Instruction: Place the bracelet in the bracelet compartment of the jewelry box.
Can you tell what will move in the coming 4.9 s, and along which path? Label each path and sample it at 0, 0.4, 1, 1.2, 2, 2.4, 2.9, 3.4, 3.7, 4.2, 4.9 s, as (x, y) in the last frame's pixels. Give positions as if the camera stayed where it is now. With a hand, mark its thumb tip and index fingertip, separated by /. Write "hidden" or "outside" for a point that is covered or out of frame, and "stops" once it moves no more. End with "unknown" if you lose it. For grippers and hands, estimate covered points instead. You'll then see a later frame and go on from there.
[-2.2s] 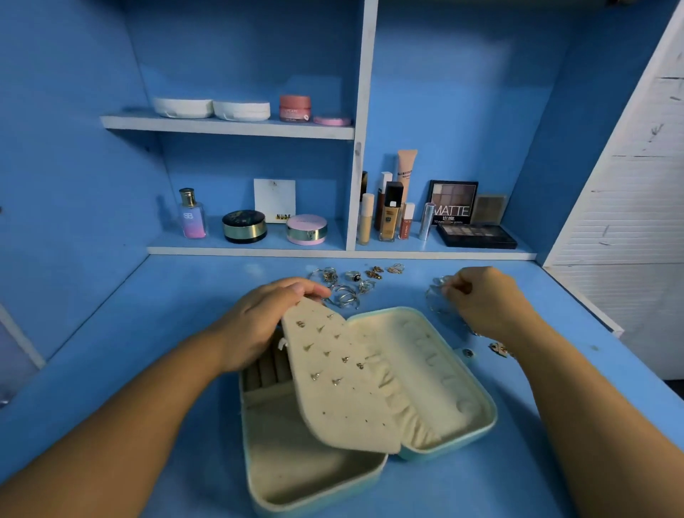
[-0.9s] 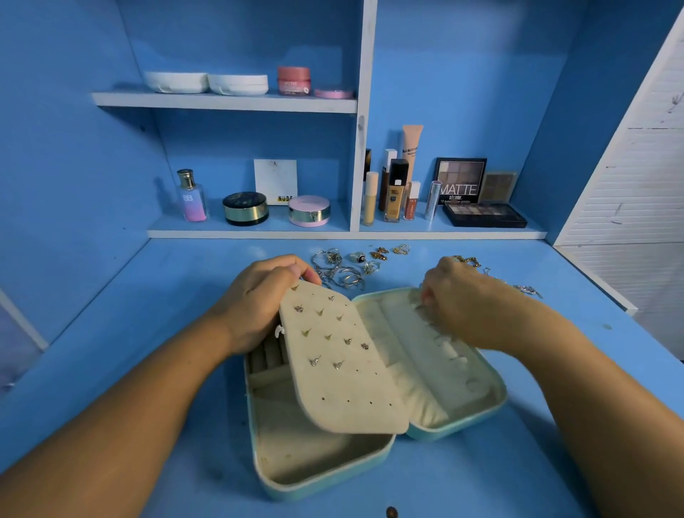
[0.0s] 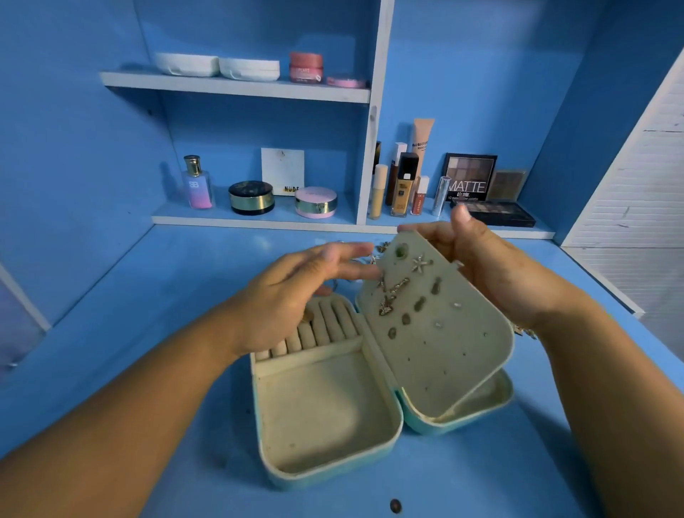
teal jewelry box with hinged earring panel: (374, 368) (377, 373) (376, 373) (373, 374) (376, 367) (375, 367) (377, 366) (388, 374) (385, 369) (386, 366) (394, 367)
green gem stud earring: hidden (306, 308) hidden hidden (403, 279) (398, 277) (402, 273) hidden hidden hidden hidden
left hand: (336, 250)/(376, 254) (304, 316)/(316, 306) (323, 303)/(319, 298) (312, 308)/(320, 306) (398, 270)/(415, 271) (396, 268)/(414, 270) (399, 265)/(401, 261) (381, 251)/(377, 272) (421, 284)/(405, 274) (453, 387)/(380, 218) (444, 379)/(397, 233)
right hand: (449, 215)/(395, 237) (433, 281)/(414, 259) (433, 274)/(412, 256) (433, 272)/(412, 254) (435, 253)/(409, 240) (432, 255)/(410, 242) (438, 241)/(414, 234) (393, 288)/(379, 255) (380, 285)/(379, 251) (389, 285)/(379, 263) (479, 280)/(473, 281)

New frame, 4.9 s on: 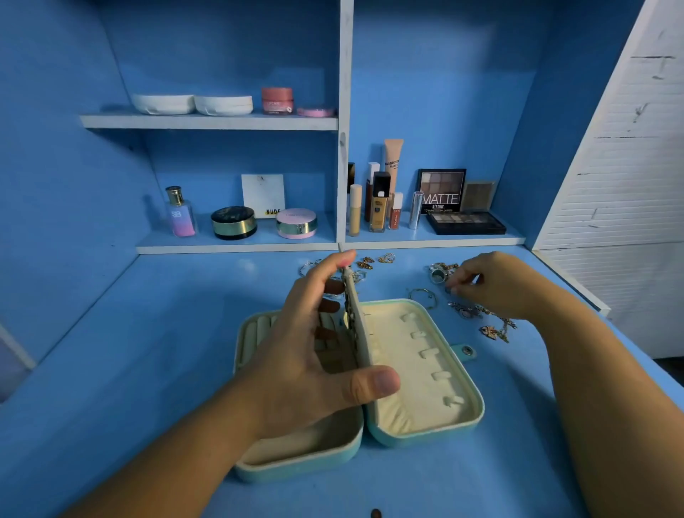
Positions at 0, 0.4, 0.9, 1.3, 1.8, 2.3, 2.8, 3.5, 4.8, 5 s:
left hand: (401, 387)/(361, 254) (396, 392)/(356, 253) (388, 394)/(351, 254) (391, 392)/(353, 254) (392, 393)/(354, 255) (393, 387)/(357, 255) (392, 387)/(352, 257) (392, 390)/(356, 257) (396, 386)/(357, 256) (399, 388)/(359, 256)
right hand: (454, 289)/(448, 291) (428, 293)/(430, 293) (402, 267)/(402, 271) (355, 271)/(352, 277) (355, 272)/(351, 279) (353, 273)/(352, 279) (354, 270)/(347, 282) (359, 276)/(354, 276) (364, 276)/(356, 274) (371, 273)/(357, 263)

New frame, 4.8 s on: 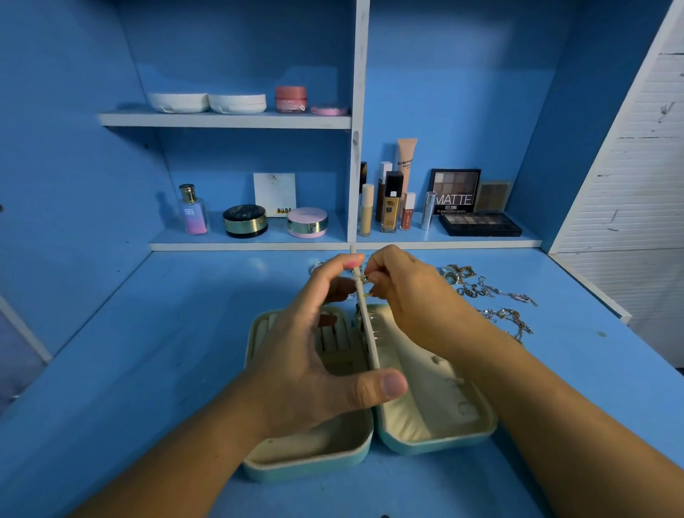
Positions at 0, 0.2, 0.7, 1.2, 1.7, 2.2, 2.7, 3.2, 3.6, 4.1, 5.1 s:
right hand: (376, 277)/(368, 275) (383, 274)/(369, 264) (380, 273)/(368, 273) (372, 283)/(365, 279) (373, 270)/(369, 276) (376, 268)/(368, 271) (368, 270)/(366, 278) (370, 270)/(365, 279) (367, 273)/(363, 278) (451, 261)/(447, 262) (410, 280)/(416, 283)

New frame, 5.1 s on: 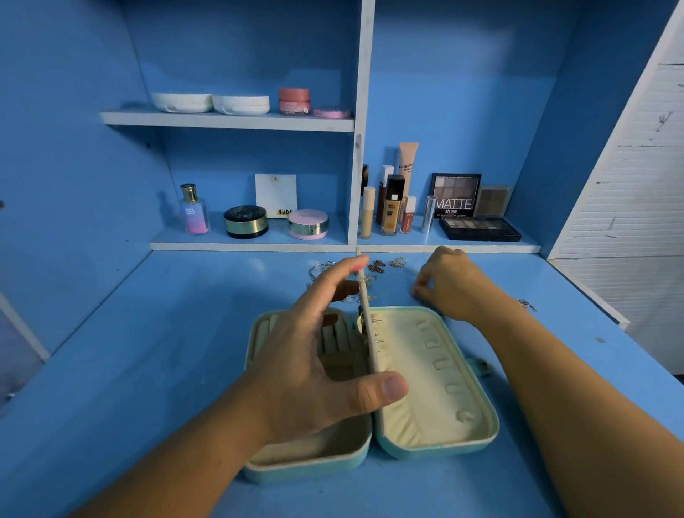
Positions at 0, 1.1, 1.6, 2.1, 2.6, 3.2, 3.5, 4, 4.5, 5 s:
right hand: (410, 283)/(417, 286) (405, 319)/(403, 321) (393, 330)/(397, 333) (388, 328)/(385, 332) (395, 325)/(404, 328) (413, 326)/(416, 332) (409, 336)/(406, 338) (400, 338)/(403, 342) (377, 279)/(372, 284) (373, 279)/(367, 284)

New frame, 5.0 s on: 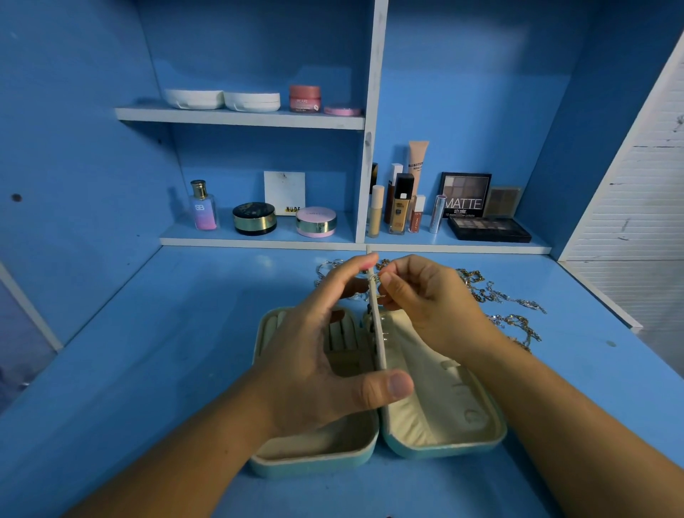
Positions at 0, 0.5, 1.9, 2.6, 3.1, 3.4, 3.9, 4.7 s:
small silver open hoop bracelet: hidden hidden hidden hidden hidden (362, 289) (411, 291) (403, 285)
small silver open hoop bracelet: hidden hidden (351, 288) (351, 288) (351, 288) (351, 288) (351, 288) (339, 296)
left hand: (417, 389)/(385, 253) (417, 388)/(385, 256) (383, 389)/(360, 298) (377, 373)/(360, 300) (276, 298)/(271, 279) (281, 294)/(278, 277) (299, 281)/(294, 272) (366, 290)/(354, 281)
right hand: (382, 277)/(376, 283) (383, 273)/(374, 275) (431, 314)/(415, 299) (423, 279)/(414, 270) (346, 296)/(345, 279) (352, 285)/(354, 281) (409, 284)/(407, 285) (403, 276)/(398, 271)

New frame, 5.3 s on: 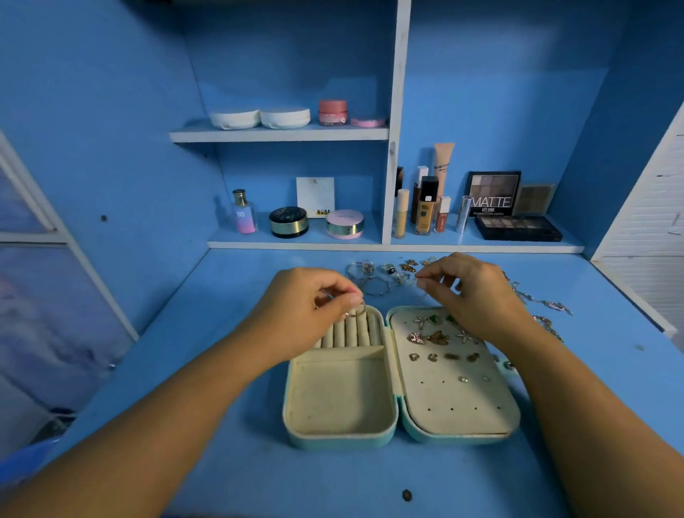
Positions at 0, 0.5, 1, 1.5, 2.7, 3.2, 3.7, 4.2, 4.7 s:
small silver open hoop bracelet: (417, 288) (366, 365) (350, 382) stops
small silver open hoop bracelet: (354, 307) (326, 384) stops
large thin silver hoop bracelet: (375, 286) (375, 286) (375, 286) (375, 286) (417, 291) (422, 293) (406, 296) (364, 377) (358, 409)
large thin silver hoop bracelet: (357, 271) (357, 271) (357, 271) (357, 271) (354, 268) (365, 247) (330, 368) (332, 400) (332, 400)
left hand: (358, 298)/(363, 301) (335, 353)/(330, 350) (323, 337)/(328, 314) (339, 273)/(341, 260) (367, 277)/(358, 257) (356, 249)/(357, 246) (327, 344)/(339, 346) (305, 328)/(314, 312) (286, 333)/(284, 304)
right hand: (421, 282)/(417, 276) (363, 353)/(359, 350) (339, 362)/(336, 355) (380, 283)/(385, 265) (417, 280)/(429, 283) (422, 281)/(433, 286) (407, 284)/(416, 283) (361, 356)/(360, 354) (351, 327)/(351, 324)

